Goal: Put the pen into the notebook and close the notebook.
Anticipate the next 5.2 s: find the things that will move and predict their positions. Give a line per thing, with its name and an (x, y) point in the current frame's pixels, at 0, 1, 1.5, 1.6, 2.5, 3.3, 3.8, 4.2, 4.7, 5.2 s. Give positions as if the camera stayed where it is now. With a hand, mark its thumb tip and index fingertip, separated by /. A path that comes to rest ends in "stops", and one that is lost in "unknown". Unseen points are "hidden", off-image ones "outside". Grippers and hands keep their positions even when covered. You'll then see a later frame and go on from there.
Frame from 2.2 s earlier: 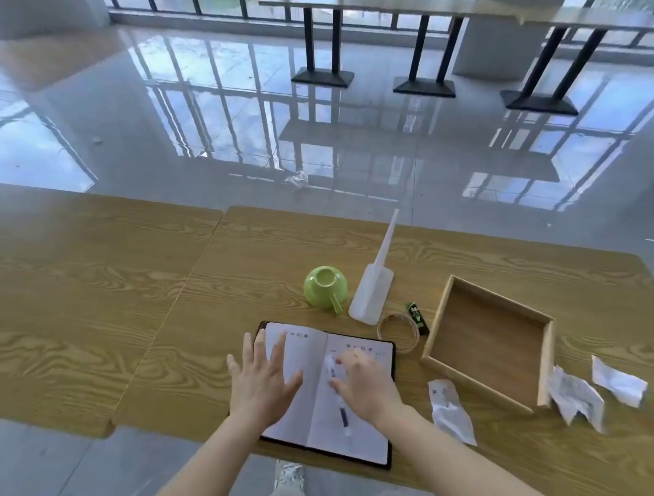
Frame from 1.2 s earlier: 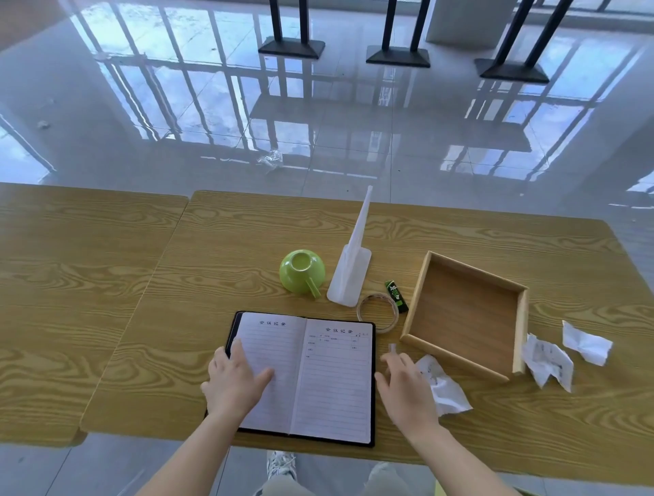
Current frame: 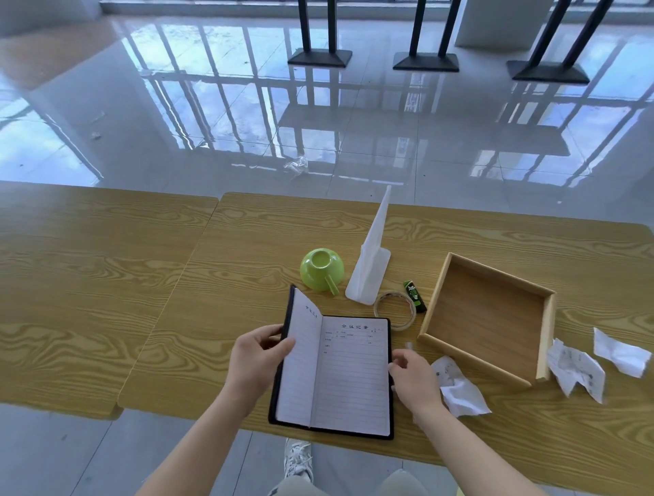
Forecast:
black notebook: (332, 370) (357, 374) (356, 374) (356, 375) (340, 379) (337, 372) (315, 374) (319, 373) (332, 370) (333, 373)
pen: (410, 350) (410, 350) (410, 350) (412, 384) (414, 388) (371, 385) (321, 368) (310, 371) hidden hidden
left hand: (295, 339)/(291, 328) (374, 438)/(367, 382) (366, 404)/(366, 382) (366, 398)/(366, 375) (378, 394)/(353, 350) (327, 363)/(336, 347) (274, 363)/(291, 343) (281, 366)/(284, 336) (351, 375)/(343, 340) (362, 389)/(365, 367)
right hand: (391, 363)/(391, 352) (386, 348)/(386, 348) (405, 353)/(406, 343) (413, 359)/(411, 355) (412, 376)/(415, 364) (368, 365)/(369, 352) (319, 361)/(322, 349) (324, 366)/(314, 358) (380, 358)/(373, 356) (367, 351)/(370, 359)

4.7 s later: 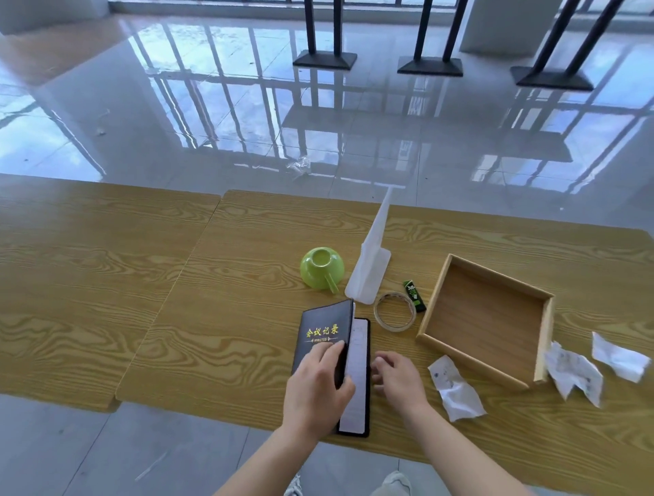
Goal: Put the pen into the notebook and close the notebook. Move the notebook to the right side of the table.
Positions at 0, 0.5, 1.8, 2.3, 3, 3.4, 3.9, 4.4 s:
black notebook: (330, 368) (331, 372) (386, 372) (474, 361) (609, 358) outside outside outside
left hand: (349, 373)/(341, 339) (360, 388)/(363, 367) (370, 375)/(353, 346) (461, 359)/(456, 336) (586, 347)/(582, 331) outside outside outside
right hand: (378, 357)/(371, 355) (366, 350)/(368, 359) (419, 364)/(420, 354) (512, 364)/(517, 354) outside outside outside outside

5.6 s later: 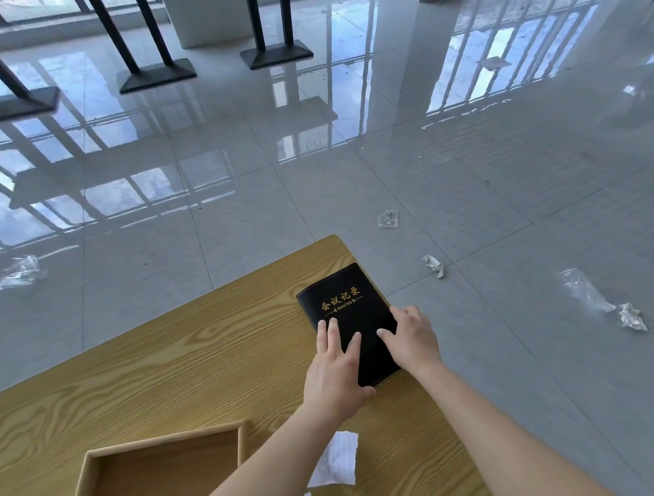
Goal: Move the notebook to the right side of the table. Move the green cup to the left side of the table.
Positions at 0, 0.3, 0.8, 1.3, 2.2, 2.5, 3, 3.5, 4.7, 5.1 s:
left hand: (373, 383)/(357, 325) (370, 378)/(350, 326) (308, 404)/(291, 352) outside/(182, 442) outside outside outside outside outside outside
right hand: (379, 327)/(391, 309) (381, 327)/(394, 304) (348, 352)/(361, 314) (278, 423)/(290, 375) outside/(223, 492) outside/(238, 476) outside/(211, 463) outside outside outside

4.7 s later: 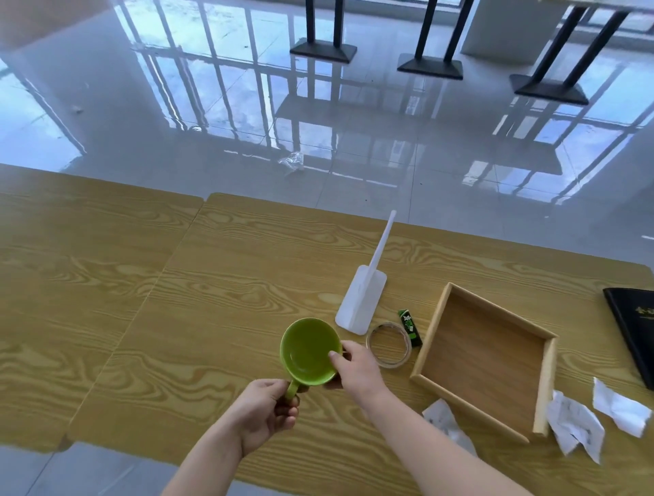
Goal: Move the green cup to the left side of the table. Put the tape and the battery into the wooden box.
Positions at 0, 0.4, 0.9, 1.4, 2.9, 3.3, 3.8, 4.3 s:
green cup: (311, 352) (323, 360) (326, 361) (261, 350) (142, 344) (139, 344) (133, 344) (133, 344)
left hand: (289, 389)/(306, 398) (297, 390)/(315, 393) (315, 400)/(311, 392) (249, 389)/(246, 378) (116, 382)/(110, 371) (107, 382)/(93, 369) (155, 360)/(151, 338) (271, 348)/(272, 326)
right hand: (331, 352)/(325, 356) (345, 357)/(338, 365) (347, 361)/(343, 352) (283, 350)/(277, 340) (159, 341)/(162, 329) (160, 336)/(170, 324) (205, 340)/(210, 330) (329, 350)/(330, 342)

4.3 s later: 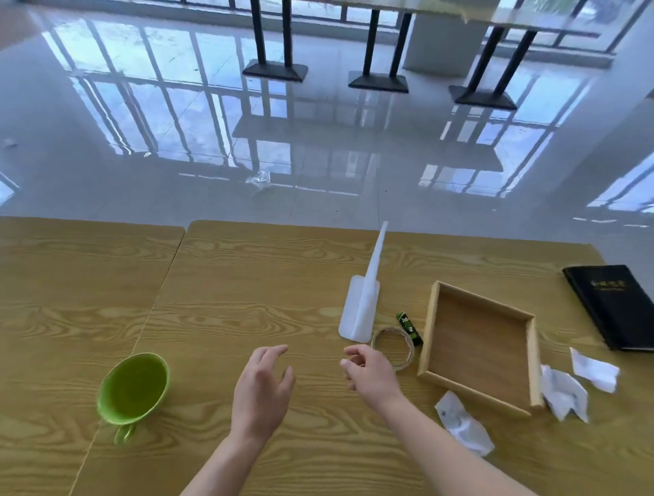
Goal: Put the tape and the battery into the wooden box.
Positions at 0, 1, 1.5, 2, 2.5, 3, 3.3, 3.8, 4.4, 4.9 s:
white plastic sign stand: (365, 291) (372, 289) (362, 290) (337, 289) (312, 280) (267, 270) (246, 264) (211, 246) (207, 240) (200, 238)
shallow wooden box: (480, 347) (473, 350) (439, 331) (421, 325) (395, 309) (356, 290) (337, 283) (308, 265) (300, 258) (293, 261)
roll of tape: (392, 348) (392, 348) (370, 356) (350, 358) (325, 344) (290, 333) (270, 326) (241, 307) (232, 297) (230, 296)
green and black battery pack: (409, 328) (409, 328) (384, 313) (363, 312) (338, 305) (300, 295) (281, 293) (253, 275) (246, 269) (245, 267)
left hand: (289, 369)/(286, 347) (381, 281)/(377, 265) (356, 284)/(373, 271) (328, 285)/(341, 272) (297, 273)/(308, 260) (248, 262)/(258, 247) (222, 256)/(232, 239) (179, 232)/(191, 219) (172, 230)/(170, 224) (163, 238)/(163, 231)
right hand: (343, 362)/(342, 354) (423, 352)/(429, 356) (398, 353)/(399, 356) (364, 346)/(377, 338) (339, 330)/(350, 322) (302, 319)/(310, 309) (282, 313)/(290, 302) (256, 292)/(262, 283) (244, 281)/(259, 271) (200, 181)/(196, 169)

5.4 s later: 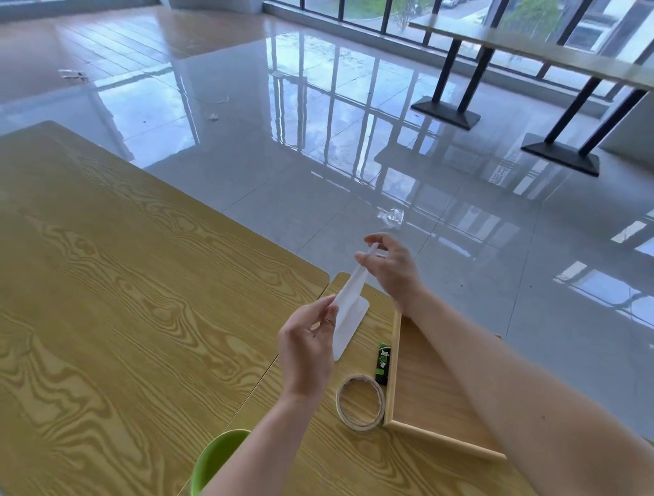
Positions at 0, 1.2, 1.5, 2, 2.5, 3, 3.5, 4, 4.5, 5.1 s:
white plastic sign stand: (349, 302) (346, 288) stops
roll of tape: (360, 402) (360, 402) (360, 402) (360, 402) (363, 402) (365, 382) (436, 371) stops
green and black battery pack: (382, 364) (382, 364) (382, 364) (382, 364) (382, 364) (382, 364) (382, 364) (382, 364) (375, 347) (402, 345)
left hand: (335, 306)/(335, 296) (330, 294)/(329, 286) (332, 295)/(326, 284) (345, 396)/(344, 380) (371, 426)/(357, 376) (374, 402)/(348, 366) (443, 390)/(424, 352) (388, 354)/(388, 348) (368, 355)/(366, 348) (406, 355)/(397, 353)
right hand: (356, 252)/(363, 240) (353, 244)/(365, 221) (361, 235)/(378, 225) (428, 380)/(429, 368) (494, 416)/(508, 393) (518, 433)/(509, 396) (507, 446)/(499, 409) (491, 437)/(496, 414) stops

